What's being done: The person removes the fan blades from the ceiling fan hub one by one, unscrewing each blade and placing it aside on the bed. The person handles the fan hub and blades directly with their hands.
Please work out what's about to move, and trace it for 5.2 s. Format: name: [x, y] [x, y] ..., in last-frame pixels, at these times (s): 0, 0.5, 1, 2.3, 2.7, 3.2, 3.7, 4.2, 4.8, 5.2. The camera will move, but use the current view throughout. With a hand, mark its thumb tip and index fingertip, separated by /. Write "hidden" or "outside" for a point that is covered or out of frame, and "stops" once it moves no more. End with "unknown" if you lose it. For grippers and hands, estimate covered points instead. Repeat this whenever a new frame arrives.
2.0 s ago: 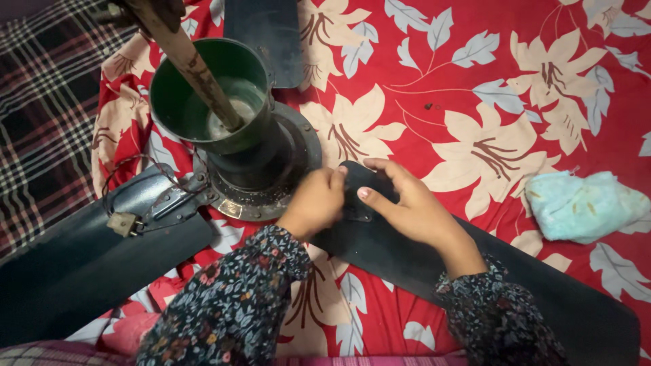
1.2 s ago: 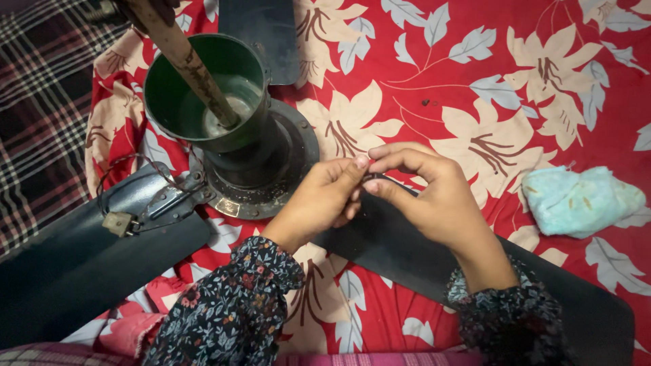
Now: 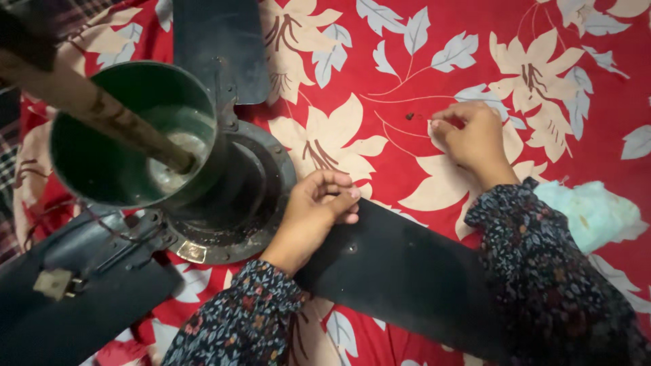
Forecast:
dark metal fan blade: [453, 290] [453, 290] [453, 290] [453, 290] [453, 290] [453, 290] [453, 290] [444, 307] [429, 294] [426, 321]
beige plug with twisted cord: [54, 284] [54, 284] [54, 284] [54, 284] [54, 284] [43, 287] outside outside stops
small metal screw: hidden [359, 194] [391, 223] [401, 121] stops
left hand: [356, 194]/[351, 184] [358, 204]/[354, 183] [336, 248]/[345, 225] [325, 248]/[319, 218] [235, 308]/[235, 280] [123, 291]/[125, 272] outside [192, 280]/[193, 277] [297, 314]/[291, 281] [271, 306]/[269, 295]
right hand: [437, 123]/[439, 116] [454, 133]/[445, 127] [408, 221]/[388, 207] [464, 119]/[477, 108] [404, 209]/[404, 193] [222, 312]/[232, 272] [180, 328]/[182, 289] [324, 237]/[366, 203] [339, 230]/[370, 197] [342, 238]/[353, 207]

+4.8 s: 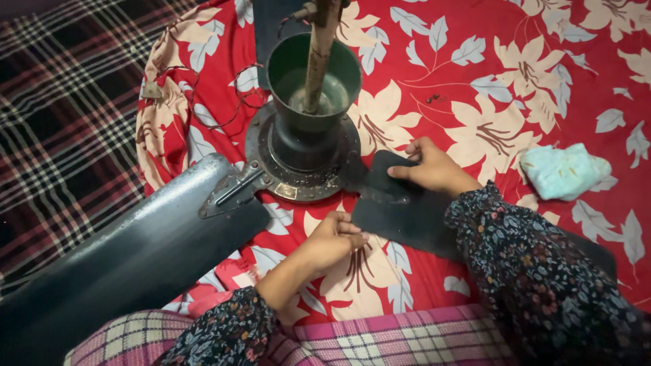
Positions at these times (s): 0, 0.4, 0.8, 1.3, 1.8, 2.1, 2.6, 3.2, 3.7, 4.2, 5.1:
dark metal fan blade: [463, 222] [469, 218] [463, 205] [374, 190] hidden hidden outside outside [92, 105] [66, 118] [66, 118]
left hand: [364, 236]/[354, 218] [352, 220]/[348, 215] [324, 189]/[323, 178] [191, 152]/[155, 109] unknown
right hand: [392, 174]/[411, 152] [407, 164]/[410, 145] [442, 149]/[435, 131] unknown

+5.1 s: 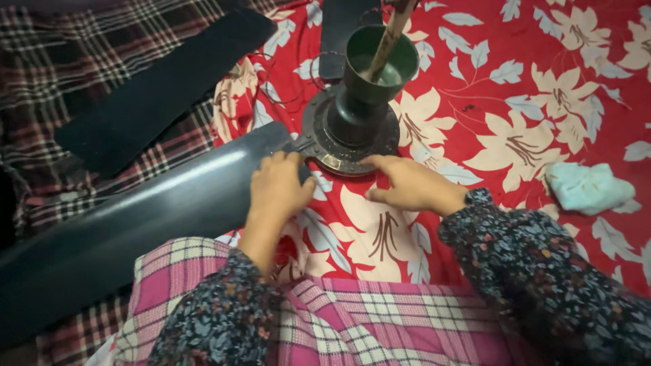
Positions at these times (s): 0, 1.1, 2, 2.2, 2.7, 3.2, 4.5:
left hand: [310, 179]/[295, 158] [326, 154]/[325, 148] [327, 150]/[325, 149] [331, 152]/[329, 149] [329, 150]/[325, 151] [305, 158]/[298, 161] [285, 164]/[260, 144]
right hand: [369, 196]/[364, 160] [348, 174]/[362, 165] [352, 174]/[362, 163] [353, 176]/[360, 163] [352, 179]/[359, 163] [340, 173]/[346, 161] [337, 174]/[336, 167]

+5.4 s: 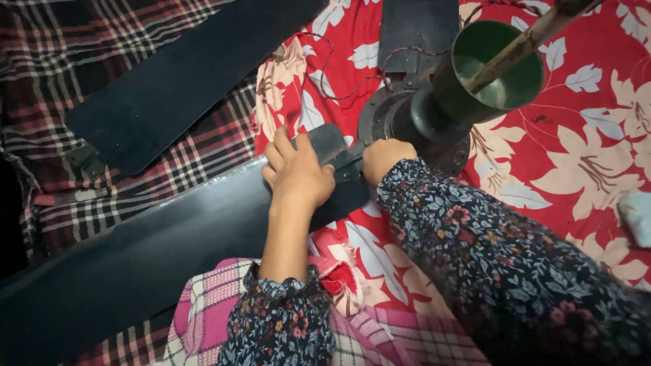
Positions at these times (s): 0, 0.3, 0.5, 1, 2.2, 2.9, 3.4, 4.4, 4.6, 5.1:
left hand: [331, 170]/[301, 137] [332, 169]/[305, 135] [354, 152]/[344, 131] [370, 137]/[371, 131] [363, 146]/[368, 136] [364, 148]/[369, 133] [363, 148]/[367, 135] [368, 145]/[370, 138] [366, 141]/[366, 136] [371, 149]/[373, 140]
right hand: [372, 165]/[376, 164] [381, 172]/[382, 165] [396, 189]/[404, 179] [404, 177]/[429, 178] [397, 181]/[429, 174] [396, 182]/[426, 174] [396, 181]/[426, 173] [392, 199]/[393, 168] [383, 221]/[381, 168] [392, 221]/[393, 162]

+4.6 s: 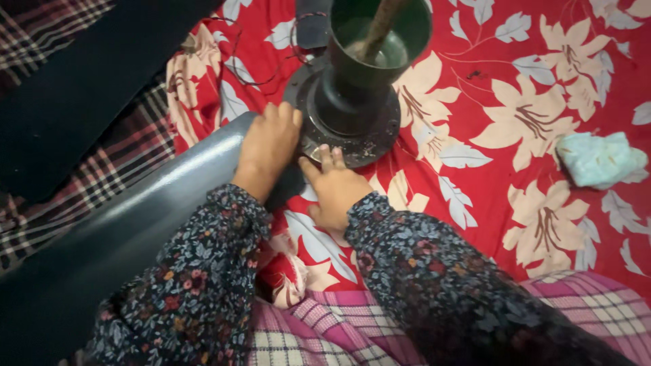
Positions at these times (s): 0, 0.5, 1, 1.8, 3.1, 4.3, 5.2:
left hand: [289, 127]/[288, 122] [293, 135]/[292, 125] [300, 126]/[289, 121] [299, 126]/[292, 120] [340, 173]/[341, 112] [242, 127]/[230, 121] [184, 83]/[187, 86]
right hand: [315, 205]/[301, 152] [324, 203]/[314, 144] [319, 185]/[314, 158] [317, 184]/[322, 171] [228, 86]/[243, 95] [193, 223]/[90, 191] [228, 342]/[128, 331]

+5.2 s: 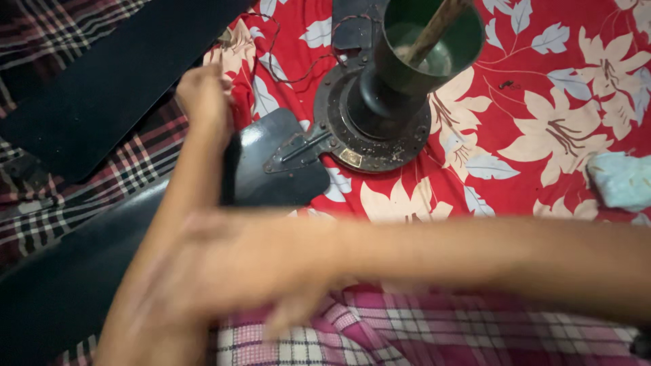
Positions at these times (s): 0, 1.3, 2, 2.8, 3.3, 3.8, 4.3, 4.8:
small metal screw: hidden hidden hidden [240, 124] [228, 103] [218, 94] [212, 89] [210, 91]
left hand: [227, 65]/[229, 69] [307, 175]/[267, 117] [288, 133]/[271, 102] [238, 132]/[242, 107] [242, 122]/[206, 75] [242, 125]/[182, 69] [221, 98]/[209, 84] [212, 97]/[217, 92]
right hand: [263, 314]/[178, 291] [331, 127]/[333, 115] [291, 108]/[287, 109] [316, 115]/[313, 112] [239, 100]/[236, 93] [218, 91]/[218, 83] [222, 91]/[218, 88] [216, 91]/[208, 84]

